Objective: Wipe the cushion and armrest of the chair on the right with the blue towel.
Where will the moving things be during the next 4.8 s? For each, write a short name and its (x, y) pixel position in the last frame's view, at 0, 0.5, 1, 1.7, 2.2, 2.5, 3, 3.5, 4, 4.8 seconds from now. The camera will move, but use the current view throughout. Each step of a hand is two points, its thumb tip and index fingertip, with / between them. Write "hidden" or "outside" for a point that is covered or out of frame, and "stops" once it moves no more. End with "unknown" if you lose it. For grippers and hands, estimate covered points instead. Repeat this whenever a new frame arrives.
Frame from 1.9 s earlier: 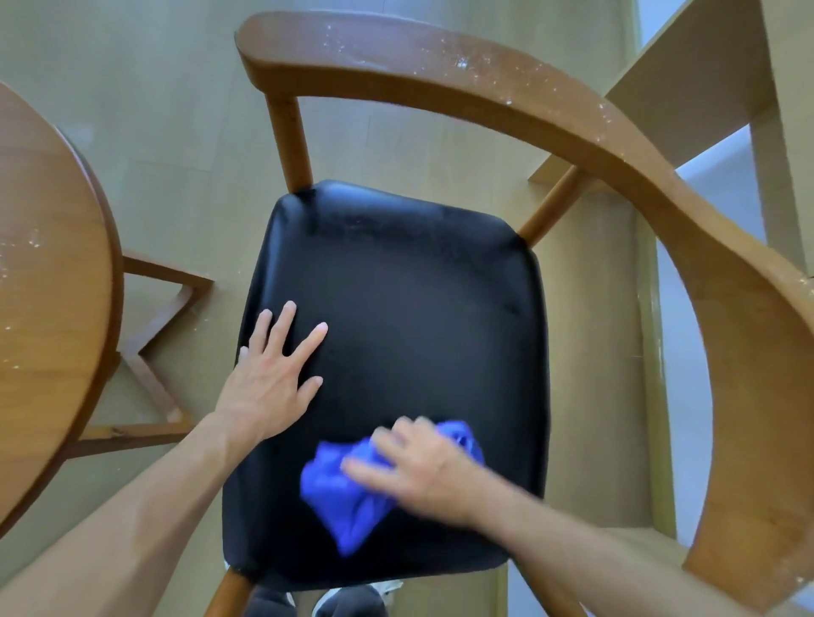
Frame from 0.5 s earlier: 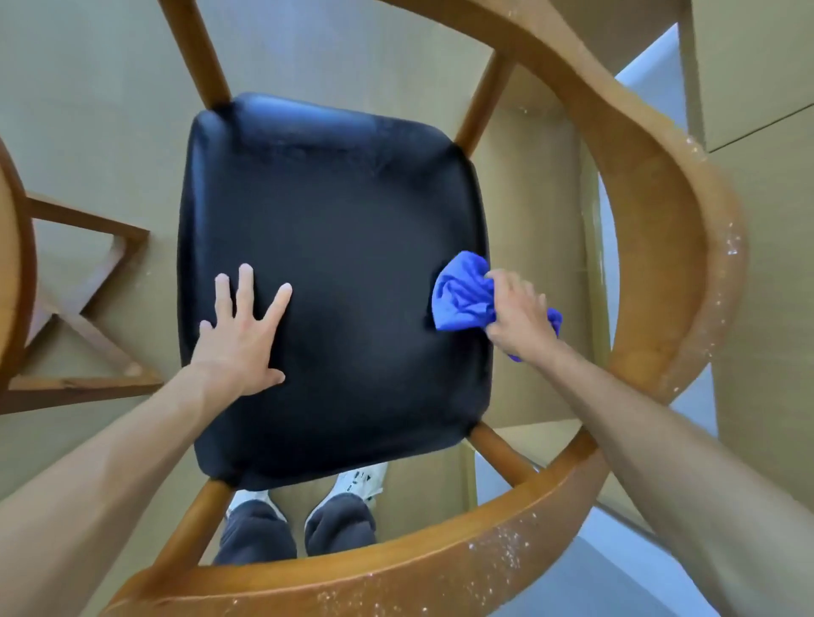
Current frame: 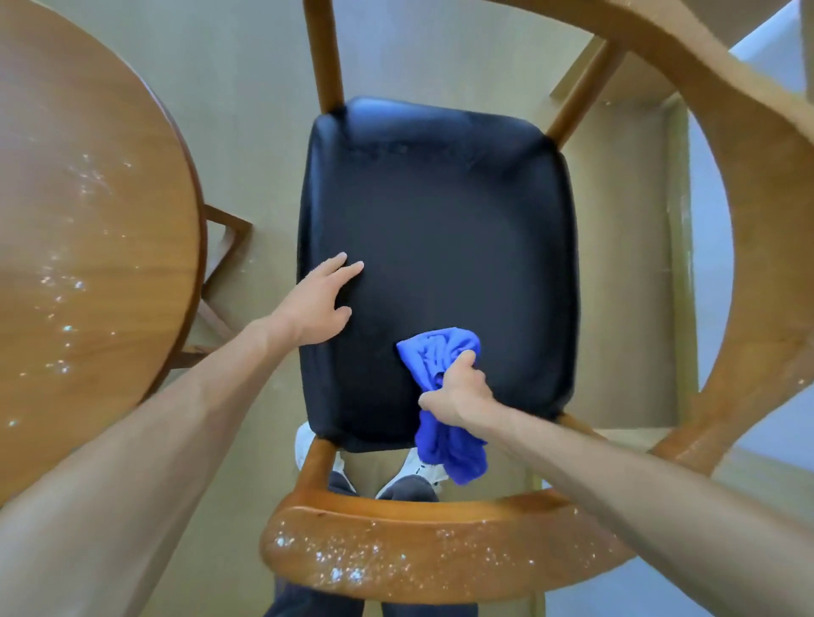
blue towel: (445, 397) (335, 386) (508, 329) (689, 518) outside (447, 540) (487, 553) (477, 576) (497, 531) (652, 491)
left hand: (346, 305)/(357, 259) (306, 256)/(313, 232) (305, 289)/(313, 264) (390, 408)/(376, 346) (195, 519)/(186, 428) (183, 474)/(177, 389) (329, 532)/(322, 453) (360, 509)/(345, 457) (357, 502)/(340, 452) (568, 484)/(535, 450)
right hand: (432, 403)/(463, 366) (349, 395)/(321, 370) (515, 361)/(505, 294) (672, 504)/(746, 475) outside/(195, 581) (413, 556)/(496, 496) (459, 566)/(533, 502) (443, 588)/(485, 525) (455, 534)/(503, 483) (628, 508)/(637, 457)

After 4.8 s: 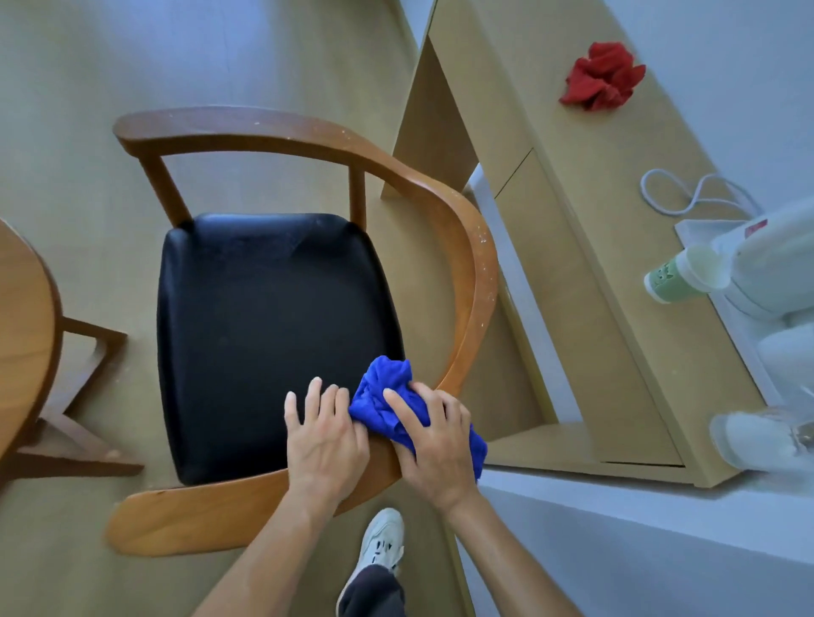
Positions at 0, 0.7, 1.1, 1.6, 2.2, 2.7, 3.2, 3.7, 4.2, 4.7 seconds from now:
blue towel: (407, 411) (472, 203) (475, 239) (465, 214) (428, 178) (363, 142) (122, 116) (343, 130) (104, 113) (352, 129)
left hand: (348, 419)/(338, 413) (375, 402)/(351, 391) (383, 375)/(357, 352) (475, 237)/(475, 212) (436, 183)/(448, 160) (385, 145)/(373, 132) (131, 101)/(102, 92) (362, 147)/(355, 135) (120, 99)/(103, 100) (363, 145)/(362, 137)
right hand: (399, 429)/(391, 390) (455, 218)/(463, 185) (458, 251)/(447, 223) (484, 241)/(497, 195) (451, 223)/(472, 194) (401, 170)/(412, 170) (376, 150)/(396, 175) (376, 154)/(398, 175) stops

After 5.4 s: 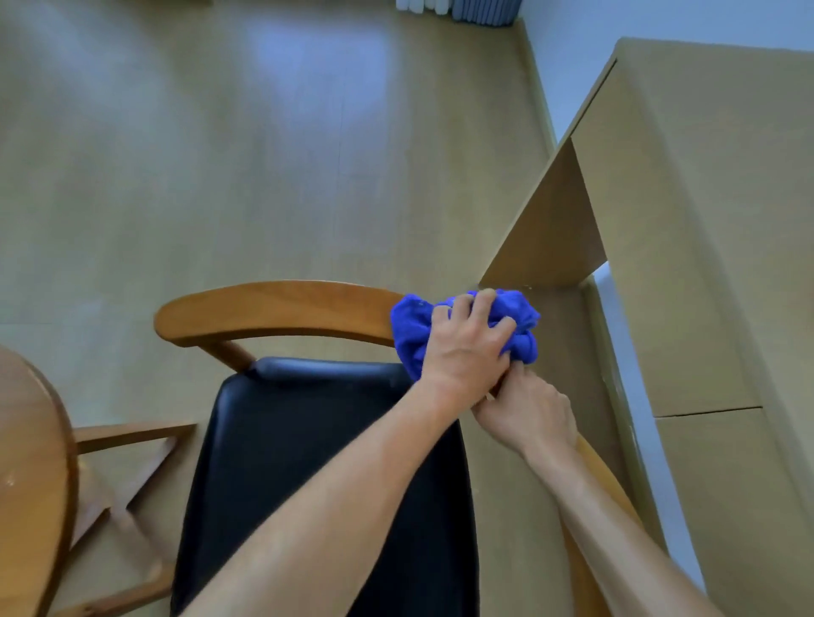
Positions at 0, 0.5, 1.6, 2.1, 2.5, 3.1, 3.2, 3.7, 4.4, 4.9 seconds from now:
blue towel: (463, 331) (260, 295) (544, 418) (675, 606) outside hidden hidden hidden hidden hidden
left hand: (485, 357)/(480, 345) (298, 289)/(280, 275) (585, 423)/(574, 400) outside outside/(588, 519) unknown
right hand: (480, 384)/(506, 382) (562, 364)/(543, 347) outside outside outside unknown

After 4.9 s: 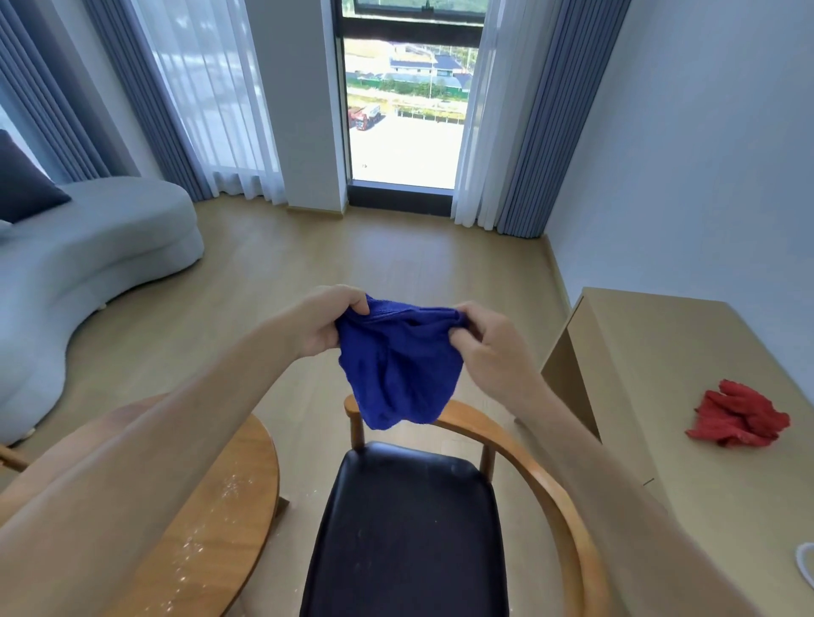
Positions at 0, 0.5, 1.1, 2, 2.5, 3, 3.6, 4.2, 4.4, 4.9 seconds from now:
blue towel: (401, 360) (442, 378) (419, 373) (417, 381) (480, 453) (489, 419) (494, 435) (474, 467) (486, 479) (455, 460)
left hand: (360, 316)/(370, 310) (462, 314)/(448, 298) (418, 267)/(419, 280) (322, 282)/(333, 290) (453, 396)/(469, 396) (420, 378)/(432, 381) (421, 376)/(437, 385) (444, 391)/(438, 412) (439, 410)/(439, 427) (416, 412)/(406, 415)
right hand: (456, 330)/(442, 332) (440, 320)/(457, 292) (469, 406)/(457, 388) (498, 363)/(478, 367) (469, 382)/(464, 389) (526, 415)/(522, 416) (527, 459)/(518, 450) (516, 464)/(512, 469) (523, 461)/(522, 467) (512, 447)/(513, 452)

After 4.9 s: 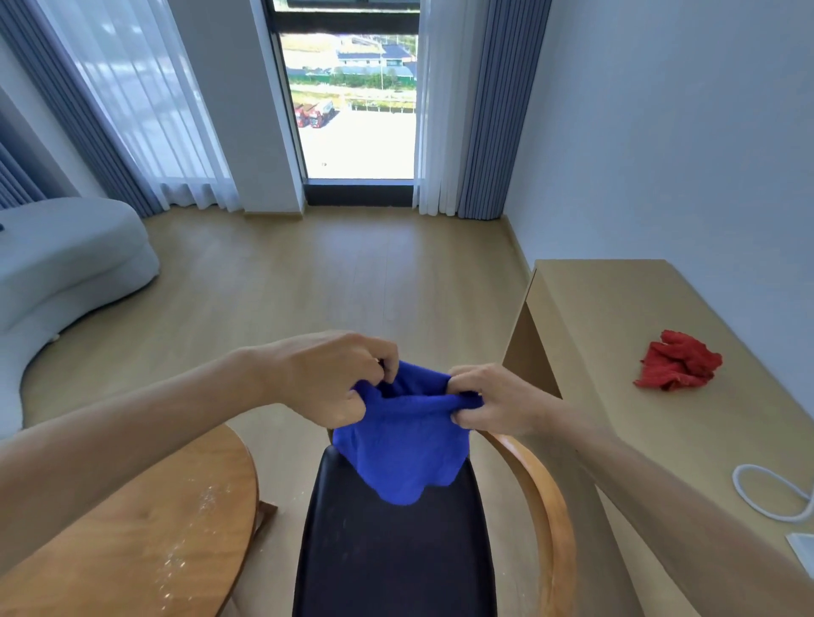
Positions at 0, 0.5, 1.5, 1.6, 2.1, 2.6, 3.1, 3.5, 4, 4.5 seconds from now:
blue towel: (404, 433) (423, 412) (420, 394) (420, 387) (436, 415) (452, 525) (428, 519) (434, 521) (448, 471) (421, 509)
left hand: (361, 392)/(352, 396) (375, 369)/(349, 371) (412, 345)/(418, 348) (413, 341)/(424, 345) (435, 407)/(431, 379) (369, 520)/(364, 514) (348, 502)/(346, 491) (355, 495)/(348, 474) stops
right hand: (460, 413)/(460, 417) (459, 376)/(460, 379) (399, 365)/(411, 346) (408, 383)/(419, 339) (431, 405)/(432, 374) (447, 520)/(455, 485) (424, 533)/(432, 500) (414, 521)/(428, 501) (440, 464)/(449, 447) (426, 506)/(406, 498)

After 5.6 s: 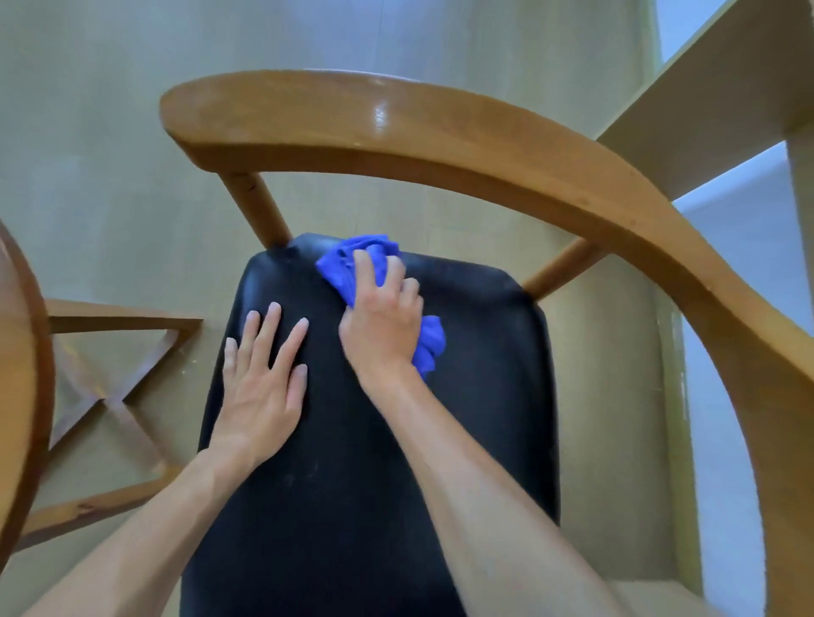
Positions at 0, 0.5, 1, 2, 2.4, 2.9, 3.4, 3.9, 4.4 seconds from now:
blue towel: (379, 299) (496, 332) (331, 373) (262, 492) outside outside (389, 382) (499, 323) (521, 396)
left hand: (300, 367)/(299, 323) (290, 424)/(282, 369) (252, 447)/(262, 389) (184, 388)/(210, 363) (187, 400)/(207, 371) (248, 436)/(263, 395) (208, 445)/(251, 390) (212, 453)/(259, 398) (318, 473)/(302, 380)
right hand: (365, 306)/(363, 260) (492, 321)/(516, 283) (342, 394)/(301, 362) (259, 479)/(219, 487) outside outside (382, 405)/(366, 357) (485, 327)/(492, 277) (531, 421)/(506, 377)

